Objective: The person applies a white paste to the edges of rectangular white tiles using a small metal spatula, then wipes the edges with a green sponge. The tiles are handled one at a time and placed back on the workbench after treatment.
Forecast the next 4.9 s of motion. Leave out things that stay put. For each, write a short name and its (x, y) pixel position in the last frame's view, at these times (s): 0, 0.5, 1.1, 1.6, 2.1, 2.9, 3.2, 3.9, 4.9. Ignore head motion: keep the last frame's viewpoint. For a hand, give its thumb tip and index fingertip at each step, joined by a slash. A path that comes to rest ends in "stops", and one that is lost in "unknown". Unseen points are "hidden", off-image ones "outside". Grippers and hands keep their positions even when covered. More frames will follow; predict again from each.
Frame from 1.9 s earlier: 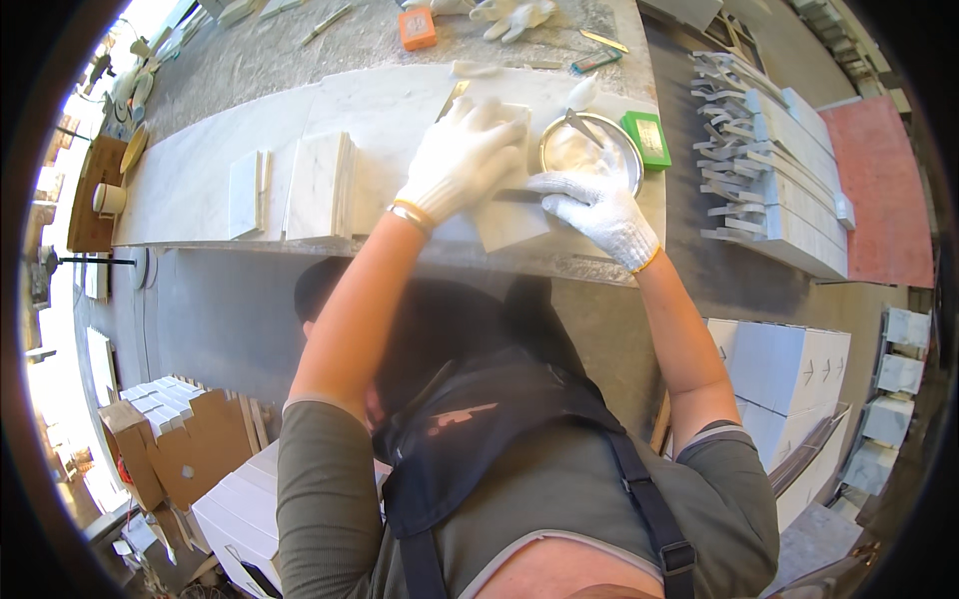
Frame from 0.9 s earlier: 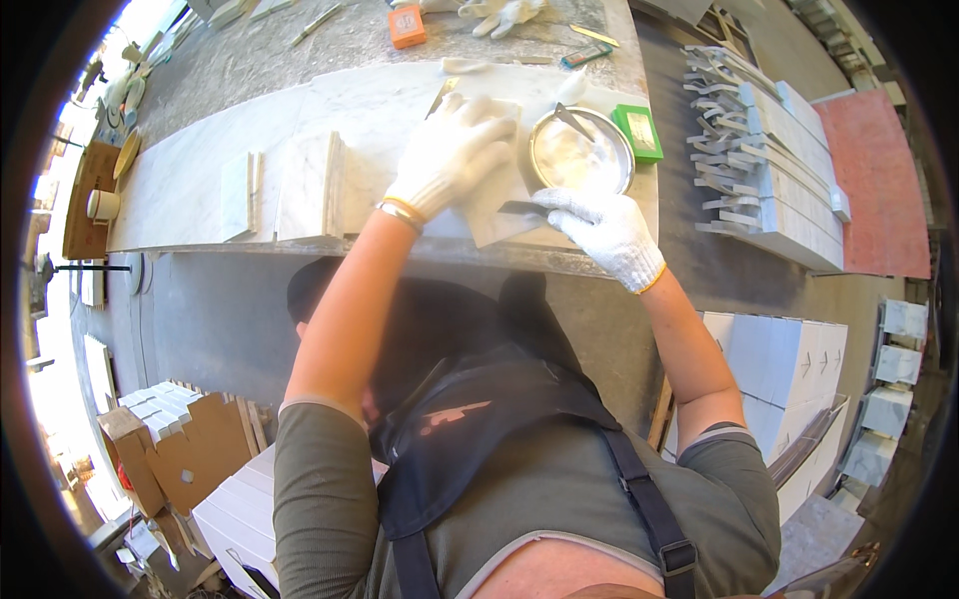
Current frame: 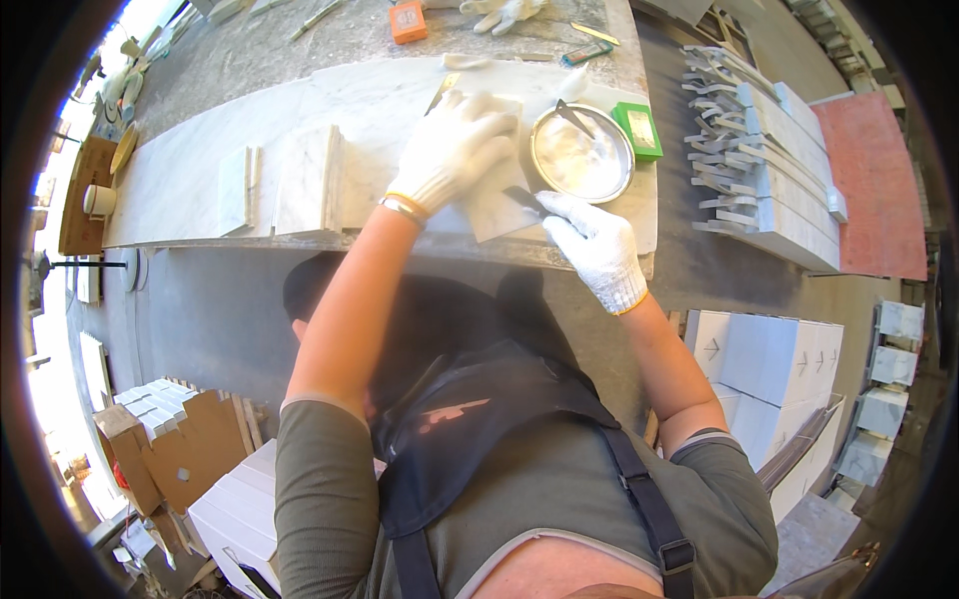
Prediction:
flat metal scraper blade: (526, 201) (507, 215) (615, 190) (633, 224) (642, 274) (675, 227) (649, 213) (650, 210) (587, 211)
right hand: (548, 224)/(543, 197) (537, 235)/(529, 214) (628, 223)/(624, 202) (651, 235)/(651, 220) (654, 281)/(653, 269) (682, 246)/(682, 239) (659, 234)/(660, 225) (662, 233)/(661, 212) (600, 234)/(597, 211)

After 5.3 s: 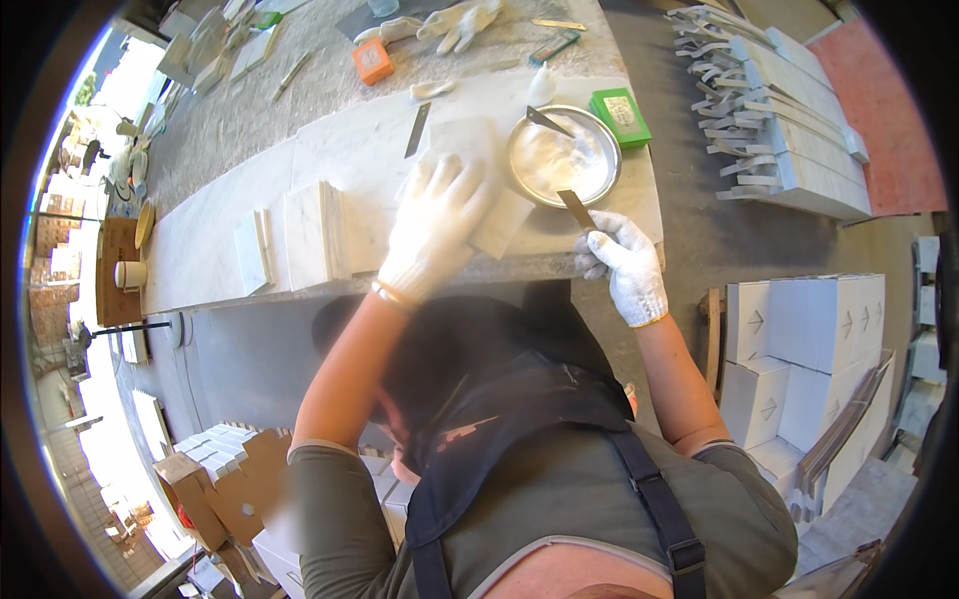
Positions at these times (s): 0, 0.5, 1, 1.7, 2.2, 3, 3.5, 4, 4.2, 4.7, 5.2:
rectangular white marble tile: (477, 207) (431, 143) (429, 145) (419, 146) (420, 144) (429, 137) (442, 143) (442, 140) (444, 139) (443, 138) (440, 146)
flat metal scraper blade: (577, 210) (610, 173) (401, 130) (395, 144) (398, 146) (432, 151) (439, 130) (439, 129) (435, 128) (434, 124) (445, 117)
left hand: (476, 234)/(490, 184) (434, 158)/(440, 131) (440, 158)/(438, 121) (440, 164)/(439, 119) (442, 161)/(442, 119) (442, 172)/(446, 142) (449, 161)/(444, 130) (453, 160)/(446, 127) (455, 160)/(442, 122) (451, 170)/(450, 143) (451, 171)/(448, 148)
right hand: (594, 233)/(587, 218) (614, 184)/(607, 183) (436, 111)/(414, 101) (427, 122)/(404, 116) (442, 128)/(415, 115) (468, 132)/(441, 121) (488, 133)/(463, 115) (479, 127)/(462, 114) (473, 127)/(461, 117) (476, 132)/(455, 115) (483, 135)/(473, 121)

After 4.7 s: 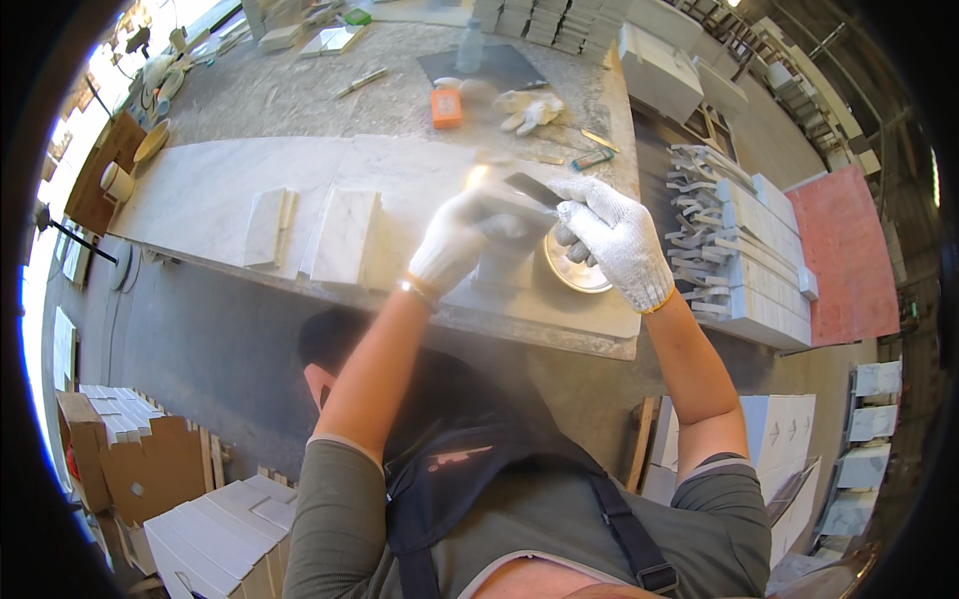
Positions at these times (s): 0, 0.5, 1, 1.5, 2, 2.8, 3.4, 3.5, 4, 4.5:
rectangular white marble tile: (514, 202) (514, 208) (514, 204) (508, 212) (508, 212) (509, 211) (503, 233) (502, 249) (498, 270) (499, 270)
flat metal scraper blade: (535, 190) (540, 188) (557, 178) (527, 188) (546, 190) (549, 189) (590, 248) (580, 266) (541, 271) (544, 276)
left hand: (511, 230)/(517, 208) (514, 230)/(520, 212) (517, 231)/(523, 210) (515, 232)/(524, 213) (512, 231)/(515, 209) (506, 223)/(506, 208) (536, 253)/(539, 228) (533, 267)/(534, 241) (498, 299)/(509, 239) (505, 299)/(510, 238)
right hand: (566, 209)/(551, 190) (566, 213)/(557, 200) (585, 204)/(572, 186) (558, 210)/(551, 194) (570, 214)/(562, 200) (566, 221)/(562, 201) (612, 270)/(603, 252) (599, 286)/(591, 267) (559, 287)/(550, 264) (562, 297)/(556, 274)

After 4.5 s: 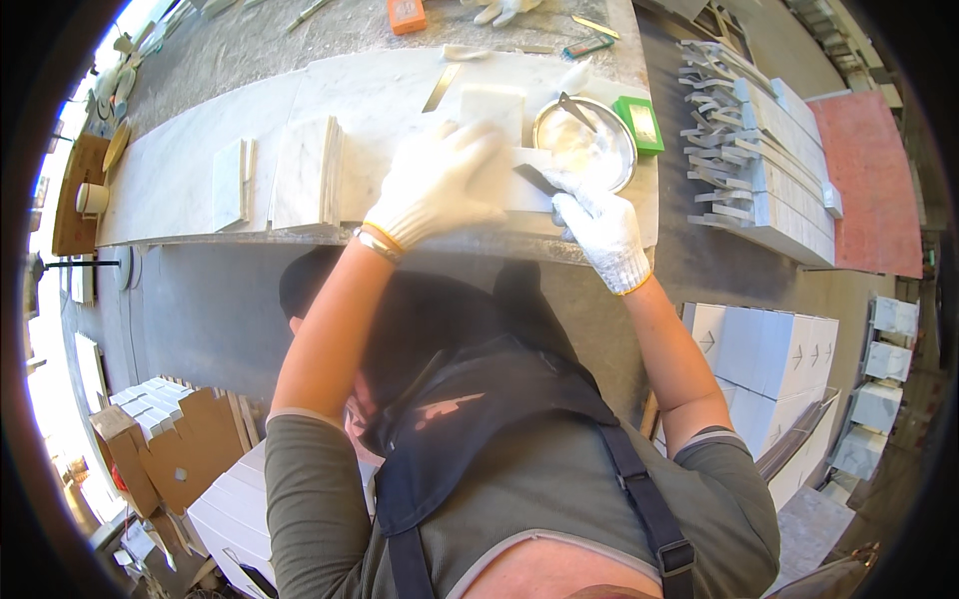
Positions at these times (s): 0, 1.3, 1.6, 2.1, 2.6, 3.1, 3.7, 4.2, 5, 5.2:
flat metal scraper blade: (538, 180) (545, 192) (546, 185) (557, 171) (584, 174) (651, 216) (570, 206) (549, 222) stops
small dark metal spatula: (577, 112) (577, 112) (577, 112) (577, 112) (577, 112) (577, 112) (581, 115) (553, 117) (576, 118) (582, 119)
left hand: (493, 211)/(492, 140) (488, 210)/(492, 138) (486, 209)/(491, 138) (482, 208)/(490, 136) (550, 206)/(535, 141) (609, 211)/(597, 193) (582, 241)/(579, 260) (557, 261)/(553, 257) (551, 264)/(548, 267) (552, 265)/(550, 268)
right hand: (562, 203)/(553, 177) (550, 213)/(536, 184) (557, 212)/(543, 179) (569, 205)/(565, 163) (589, 218)/(589, 168) (650, 261)/(662, 210) (626, 161)/(631, 138) (563, 112)/(563, 107) (554, 112)/(557, 109) (563, 108)/(568, 104)

